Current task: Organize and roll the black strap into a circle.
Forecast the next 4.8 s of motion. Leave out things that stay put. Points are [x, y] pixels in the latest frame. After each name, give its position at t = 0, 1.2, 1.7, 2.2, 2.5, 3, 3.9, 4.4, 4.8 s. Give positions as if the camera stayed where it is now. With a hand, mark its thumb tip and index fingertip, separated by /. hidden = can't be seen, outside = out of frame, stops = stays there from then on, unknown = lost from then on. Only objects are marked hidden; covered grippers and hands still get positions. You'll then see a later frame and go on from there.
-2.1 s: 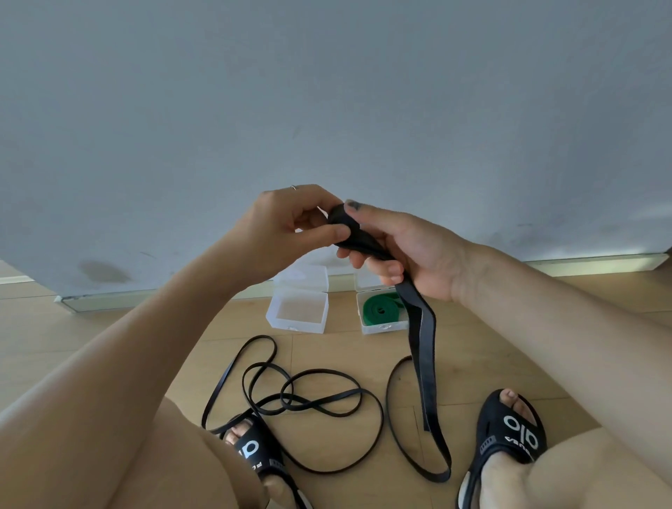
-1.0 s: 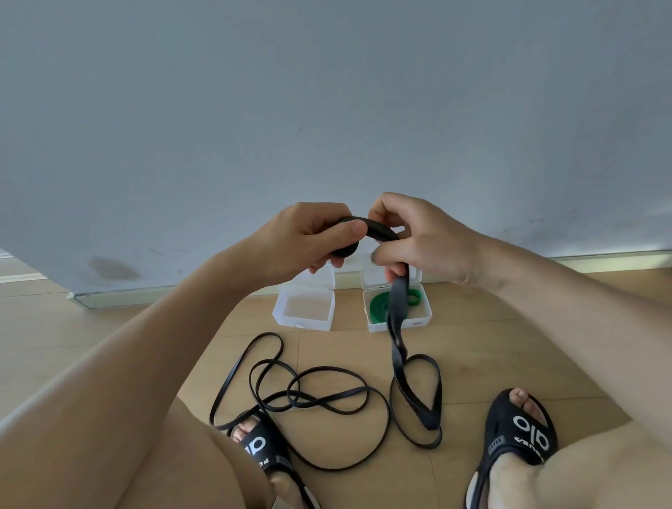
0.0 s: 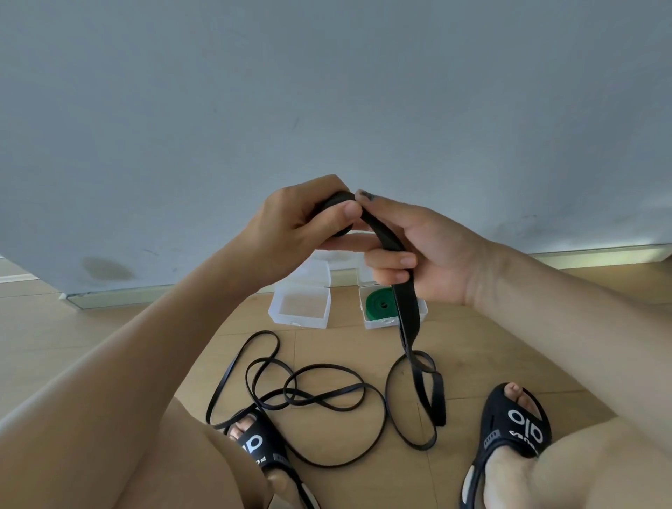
wide black strap: [403, 283] [399, 283] [411, 285] [385, 267] [391, 271] [394, 262] [366, 256] [352, 239] [353, 231]
left hand: [358, 202]/[349, 223] [354, 240]/[351, 238] [348, 255]/[338, 259] [342, 240]/[352, 237] [358, 249]/[355, 244] [351, 245]/[356, 238] [359, 241]/[358, 239] [351, 237]/[350, 242] [351, 207]/[357, 218]
right hand: [354, 196]/[334, 220] [352, 222]/[336, 248] [347, 235]/[352, 251] [353, 227]/[325, 243] [345, 229]/[337, 260] [359, 235]/[343, 249] [350, 235]/[329, 249] [360, 217]/[367, 240] [367, 198]/[331, 221]

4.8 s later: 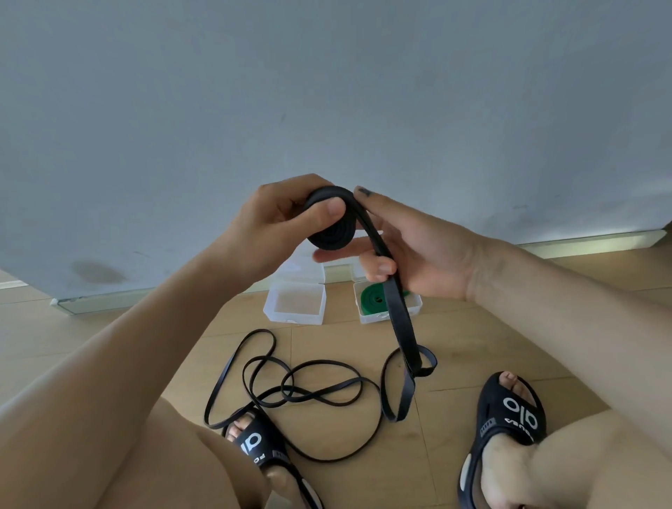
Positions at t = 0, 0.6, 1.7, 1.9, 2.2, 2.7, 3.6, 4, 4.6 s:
wide black strap: [341, 226] [345, 257] [350, 267] [343, 250] [348, 258] [345, 258] [339, 223] [331, 254] [339, 259]
left hand: [338, 202]/[345, 212] [354, 235]/[347, 235] [365, 254]/[348, 250] [353, 225]/[351, 233] [362, 240]/[348, 247] [359, 242]/[346, 246] [336, 194]/[343, 206] [345, 236]/[343, 225] [350, 236]/[352, 233]
right hand: [353, 192]/[319, 217] [341, 227]/[331, 250] [335, 233]/[331, 264] [355, 216]/[333, 239] [340, 217]/[338, 249] [334, 217]/[333, 252] [360, 198]/[332, 216] [341, 227]/[320, 245] [358, 234]/[332, 255]

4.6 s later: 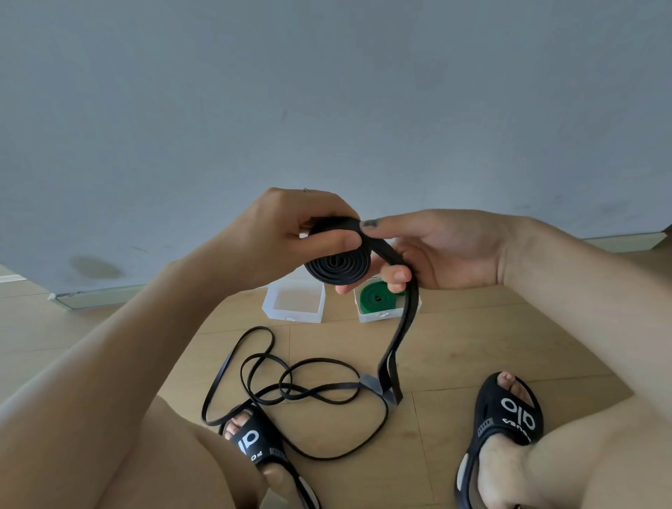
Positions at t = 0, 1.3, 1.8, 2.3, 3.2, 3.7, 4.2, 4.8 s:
wide black strap: [340, 257] [329, 258] [328, 245] [325, 262] [323, 266] [331, 269] [320, 272] [321, 292]
left hand: [351, 234]/[354, 231] [350, 238]/[346, 232] [345, 217]/[345, 221] [344, 241]/[345, 238] [347, 245]/[347, 242] [348, 245]/[348, 244] [341, 255]/[337, 253] [349, 275]/[341, 272]
right hand: [360, 232]/[333, 253] [343, 229]/[323, 254] [344, 217]/[316, 238] [342, 228]/[317, 253] [335, 233]/[314, 253] [337, 227]/[318, 268] [338, 234]/[321, 260] [329, 252]/[319, 282]

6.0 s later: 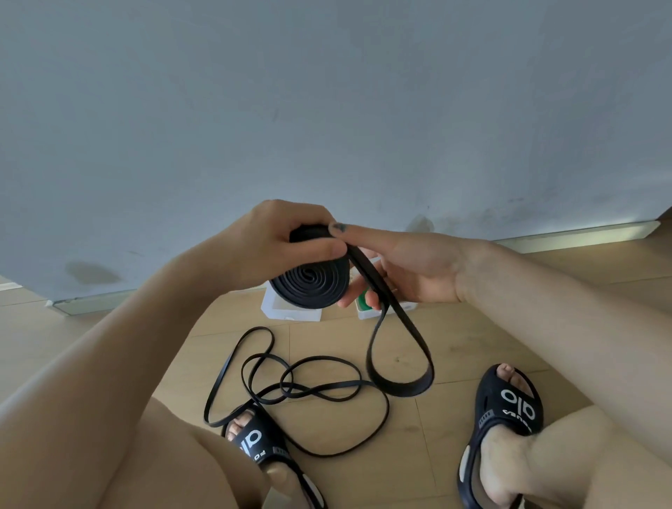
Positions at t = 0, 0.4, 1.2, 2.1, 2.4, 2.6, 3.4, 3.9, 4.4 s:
wide black strap: [312, 271] [315, 285] [317, 273] [311, 289] [297, 282] [302, 286] [307, 231] [318, 289] [317, 288]
left hand: [340, 246]/[336, 251] [341, 266]/[335, 265] [345, 250]/[337, 246] [343, 265]/[335, 260] [333, 266]/[321, 258] [339, 275]/[328, 262] [322, 196]/[321, 199] [340, 258]/[327, 269] [343, 266]/[331, 268]
right hand: [330, 231]/[321, 271] [326, 246]/[320, 274] [333, 236]/[321, 257] [334, 244]/[337, 265] [347, 235]/[362, 247] [367, 202]/[372, 202] [342, 203]/[301, 248] [327, 241]/[316, 275] [328, 239]/[316, 277]

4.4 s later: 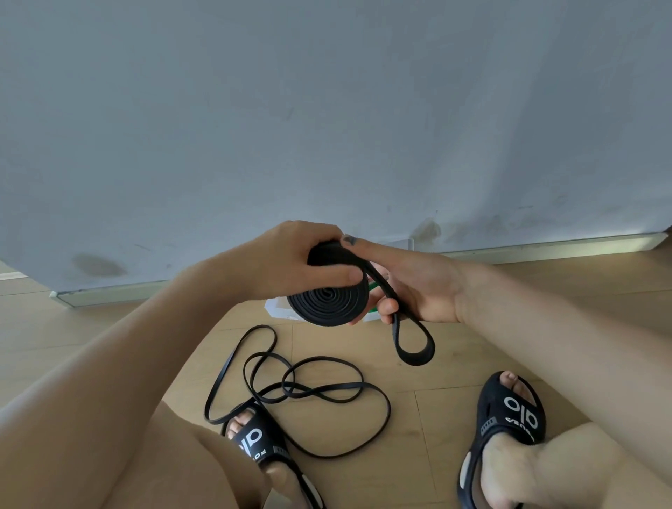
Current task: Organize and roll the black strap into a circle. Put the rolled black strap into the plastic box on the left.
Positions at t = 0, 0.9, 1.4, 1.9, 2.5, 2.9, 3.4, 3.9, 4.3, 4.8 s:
wide black strap: [329, 289] [326, 227] [295, 181] [290, 251] [290, 297] [295, 295] stops
left hand: [356, 267]/[343, 269] [329, 181]/[333, 199] [271, 146]/[288, 162] [271, 243]/[282, 248] [294, 303]/[275, 303] [292, 301]/[279, 297] [292, 304]/[281, 297] stops
right hand: [342, 240]/[327, 277] [373, 189]/[323, 254] [330, 161]/[319, 167] [304, 235]/[312, 242] [307, 287]/[309, 293] [307, 288]/[307, 294] [309, 292]/[305, 293] [313, 297]/[314, 297] [306, 304]/[310, 308] [310, 304]/[314, 303]

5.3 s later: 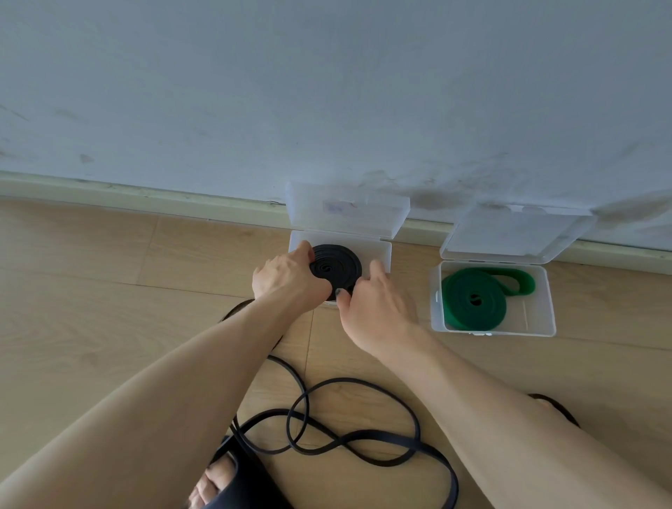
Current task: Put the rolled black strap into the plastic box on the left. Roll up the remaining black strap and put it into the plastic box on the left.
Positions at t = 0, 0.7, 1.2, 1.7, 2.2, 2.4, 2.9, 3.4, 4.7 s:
thin black strap: [300, 417] [300, 417] [300, 417] [300, 417] [300, 417] [300, 417] [300, 417] [354, 392] hidden
left hand: [313, 283]/[312, 254] [332, 283]/[311, 260] [332, 283]/[312, 261] [332, 282]/[312, 259] [332, 283]/[313, 257] [335, 286]/[316, 261] [293, 366]/[296, 354] [354, 366]/[344, 363] unknown
right hand: [344, 284]/[359, 303] [359, 293]/[358, 299] [351, 318]/[365, 305] [367, 324]/[363, 297] [364, 310]/[355, 290] [374, 317]/[360, 300] [334, 388]/[320, 375] [374, 322]/[365, 334] unknown

